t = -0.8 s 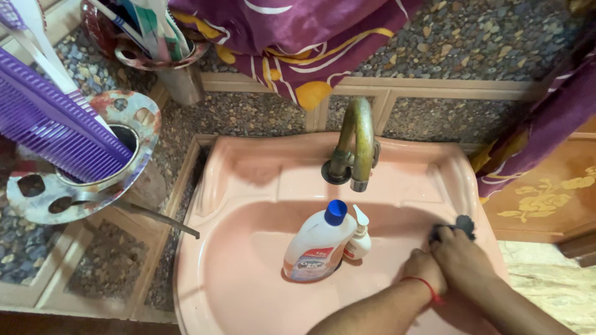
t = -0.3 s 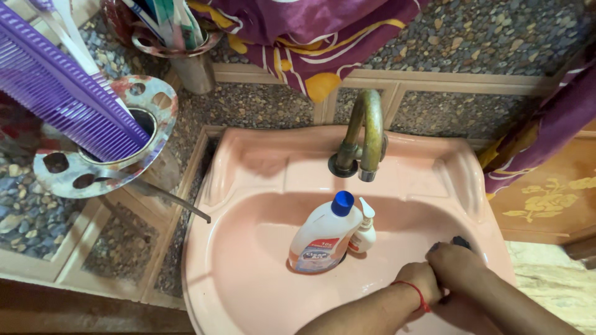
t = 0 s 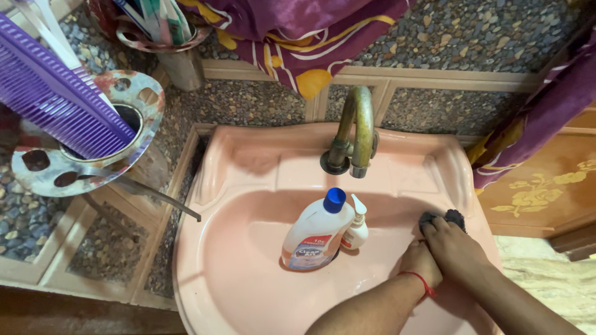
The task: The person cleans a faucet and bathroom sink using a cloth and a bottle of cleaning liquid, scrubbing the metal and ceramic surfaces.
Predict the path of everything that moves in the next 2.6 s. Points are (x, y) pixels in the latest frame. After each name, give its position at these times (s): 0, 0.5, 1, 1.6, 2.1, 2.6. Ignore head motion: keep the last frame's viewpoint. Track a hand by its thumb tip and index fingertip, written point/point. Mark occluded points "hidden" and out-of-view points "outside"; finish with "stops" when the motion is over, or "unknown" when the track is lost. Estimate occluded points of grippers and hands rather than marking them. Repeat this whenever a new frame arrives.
dark grey scrubbing cloth: (442, 222) (455, 230) (448, 256) (447, 261) (439, 290) (427, 330)
left hand: (439, 265)/(435, 255) (447, 276)/(426, 267) (447, 291)/(436, 279) (443, 306)/(431, 288) (429, 313)/(423, 300) outside/(424, 326)
right hand: (434, 243)/(429, 233) (440, 252)/(441, 252) (443, 273)/(443, 267) (438, 286)/(437, 281) (428, 298)/(426, 291) (432, 325)/(442, 324)

